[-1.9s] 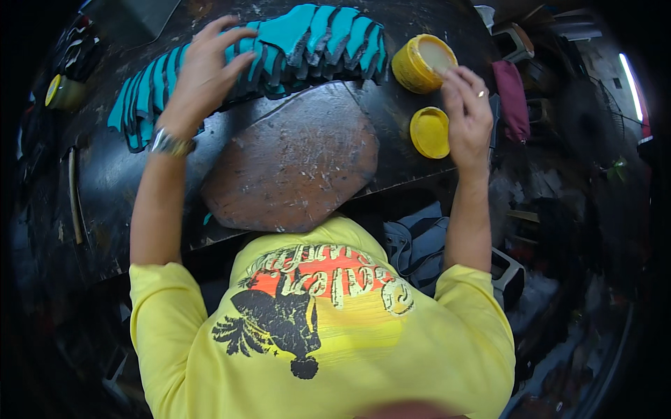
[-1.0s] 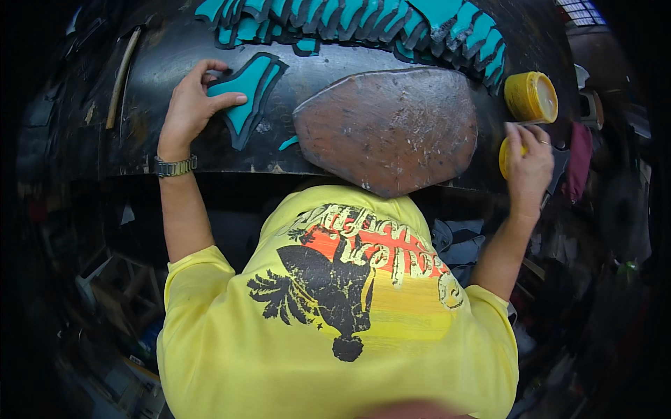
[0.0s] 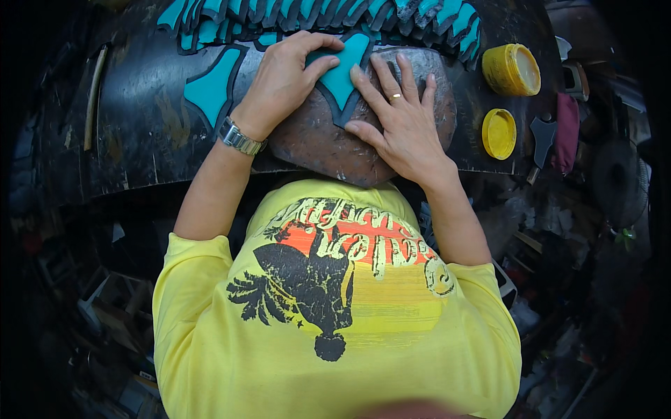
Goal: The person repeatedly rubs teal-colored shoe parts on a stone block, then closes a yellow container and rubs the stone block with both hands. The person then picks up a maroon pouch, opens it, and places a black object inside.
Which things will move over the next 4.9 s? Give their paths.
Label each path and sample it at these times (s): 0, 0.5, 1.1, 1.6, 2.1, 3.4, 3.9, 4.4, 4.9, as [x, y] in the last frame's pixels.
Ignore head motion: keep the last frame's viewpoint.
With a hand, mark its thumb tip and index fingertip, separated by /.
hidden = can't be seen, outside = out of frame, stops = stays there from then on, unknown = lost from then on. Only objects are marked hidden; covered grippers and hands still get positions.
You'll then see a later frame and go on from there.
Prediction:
teal shoe piece with black edging: [340, 69] [340, 69] outside outside stops
teal shoe piece with black edging: [213, 87] [213, 87] [213, 87] [213, 87] [213, 87] [257, 57] [344, 69] stops
left hand: [334, 59]/[337, 43] [334, 59]/[337, 43] outside [307, 7]/outside [200, 115]/[187, 72] [243, 68]/[242, 40] [339, 64]/[336, 34] stops
right hand: [347, 128]/[351, 78] [354, 125]/[349, 84] [416, 114]/[426, 80] [543, 94]/[540, 81] [530, 80]/[547, 74] [434, 113]/[431, 83] [347, 120]/[353, 74] [358, 121]/[355, 84] [358, 120]/[356, 80]

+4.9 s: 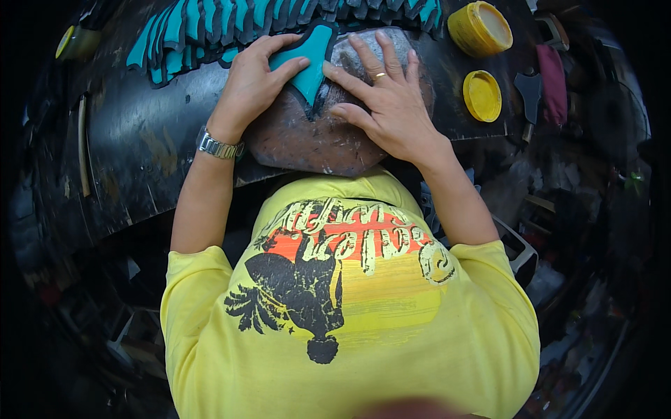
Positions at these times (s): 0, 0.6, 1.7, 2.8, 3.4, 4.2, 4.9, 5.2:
teal shoe piece with black edging: [307, 63] [265, 16] outside stops
yellow glue container: [479, 29] [479, 29] [479, 30] [479, 41] [480, 42] [480, 42] [476, 50] [474, 49]
yellow container lid: [482, 96] [482, 96] [494, 92] hidden [516, 91] [516, 91] [491, 91] [491, 90]
left hand: [304, 61]/[297, 35] [249, 9]/outside [471, 32]/[478, 4] [473, 64]/[471, 9] [475, 66]/[472, 10] [471, 68]/[472, 12] [463, 83]/[470, 16] [464, 84]/[466, 20]
right hand: [334, 113]/[324, 74] [389, 117]/[403, 65] [465, 101]/[521, 82] [463, 53]/[494, 50] [478, 76]/[484, 58] [463, 66]/[505, 55] [461, 97]/[511, 73] [463, 95]/[513, 68]

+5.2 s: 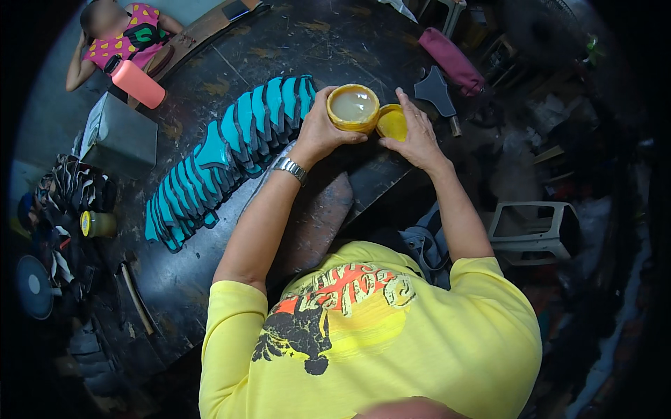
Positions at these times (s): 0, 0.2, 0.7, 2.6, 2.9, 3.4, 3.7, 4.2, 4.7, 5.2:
yellow glue container: [352, 109] [352, 109] [349, 112] [346, 129] [342, 128] [373, 119] [383, 117] [378, 122] [375, 135] [376, 140]
yellow container lid: [393, 124] [394, 124] [351, 98] [345, 120] [342, 119] [375, 106] [382, 107] [378, 109] [377, 126] [378, 129]
left hand: [367, 140]/[338, 88] [367, 140]/[339, 90] [365, 139]/[337, 89] [343, 119]/[343, 112] [340, 118]/[344, 107] [357, 80]/[361, 86] [360, 78]/[354, 86] [361, 82]/[361, 85] [368, 87]/[362, 95] [359, 90]/[358, 87]
right hand: [383, 143]/[400, 88] [389, 145]/[394, 84] [342, 111]/[330, 49] [348, 135]/[314, 97] [350, 135]/[319, 96] [355, 83]/[353, 63] [358, 79]/[355, 89] [365, 75]/[360, 64] [369, 90]/[357, 86] [361, 96]/[356, 103]

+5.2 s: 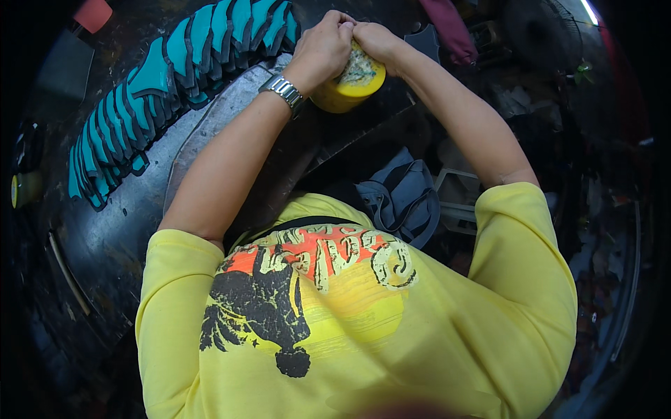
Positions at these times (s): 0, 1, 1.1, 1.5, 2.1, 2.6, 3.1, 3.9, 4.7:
yellow glue container: [349, 83] [338, 83] [339, 84] [341, 73] [338, 80] [341, 67] [351, 62] [349, 37] [347, 30]
yellow container lid: [358, 70] [349, 69] [349, 71] [348, 61] [345, 66] [342, 59] [352, 57] [356, 26] [357, 20]
left hand: [348, 23]/[345, 21] [350, 24]/[349, 24] [348, 23]/[348, 26] [339, 9]/[338, 6] [293, 80]/[274, 33] [351, 105]/[331, 42] [352, 100]/[326, 40] [360, 104]/[331, 61] [208, 186]/[190, 156]
right hand: [344, 31]/[334, 39] [365, 28]/[347, 25] [365, 29]/[347, 24] [362, 23]/[365, 17] [309, 33]/outside [335, 86]/[349, 44] [364, 112]/[364, 82] [368, 13]/outside [346, 17]/outside

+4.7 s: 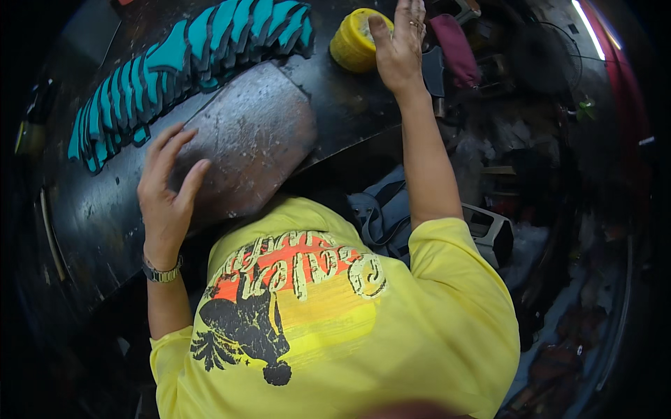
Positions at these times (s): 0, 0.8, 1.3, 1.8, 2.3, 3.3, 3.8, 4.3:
flat brown stone block: [241, 142] [240, 150] [255, 135] [253, 136] stops
left hand: [203, 167]/[192, 133] [217, 217]/[186, 159] [240, 201]/[209, 148] [234, 202]/[198, 151] [227, 201]/[178, 148] [239, 193]/[181, 139] [233, 193]/[172, 137] [204, 195]/[161, 157]
right hand: [360, 26]/outside [281, 166]/[278, 118] [254, 171]/[269, 113] [275, 122]/[295, 73] [250, 138]/[261, 85] [278, 95]/[309, 53] [274, 101]/[300, 61] [275, 104]/[296, 55]

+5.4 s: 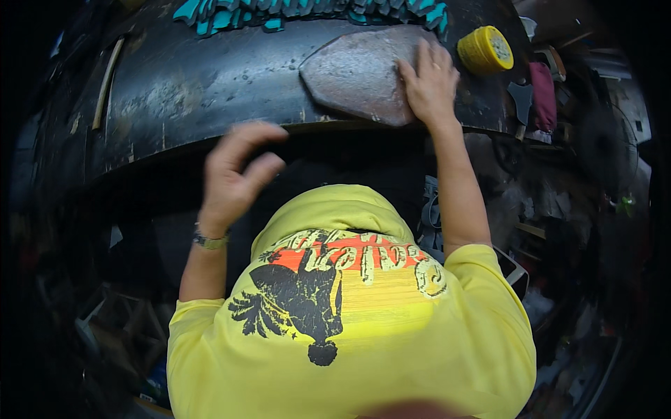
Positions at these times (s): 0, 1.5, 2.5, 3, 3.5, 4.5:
flat brown stone block: [371, 75] [401, 75] [392, 72] [393, 76] [391, 72] [385, 74]
left hand: [272, 165]/[274, 141] [302, 100]/[323, 89] [332, 72]/[331, 44] [338, 70]/[339, 42] [339, 75]/[340, 45] [332, 81]/[333, 50]
right hand: [378, 63]/[401, 37] [307, 150]/[323, 76] [357, 109]/[374, 71] [355, 97]/[381, 63] [396, 61]/[427, 44] [395, 60]/[422, 39]

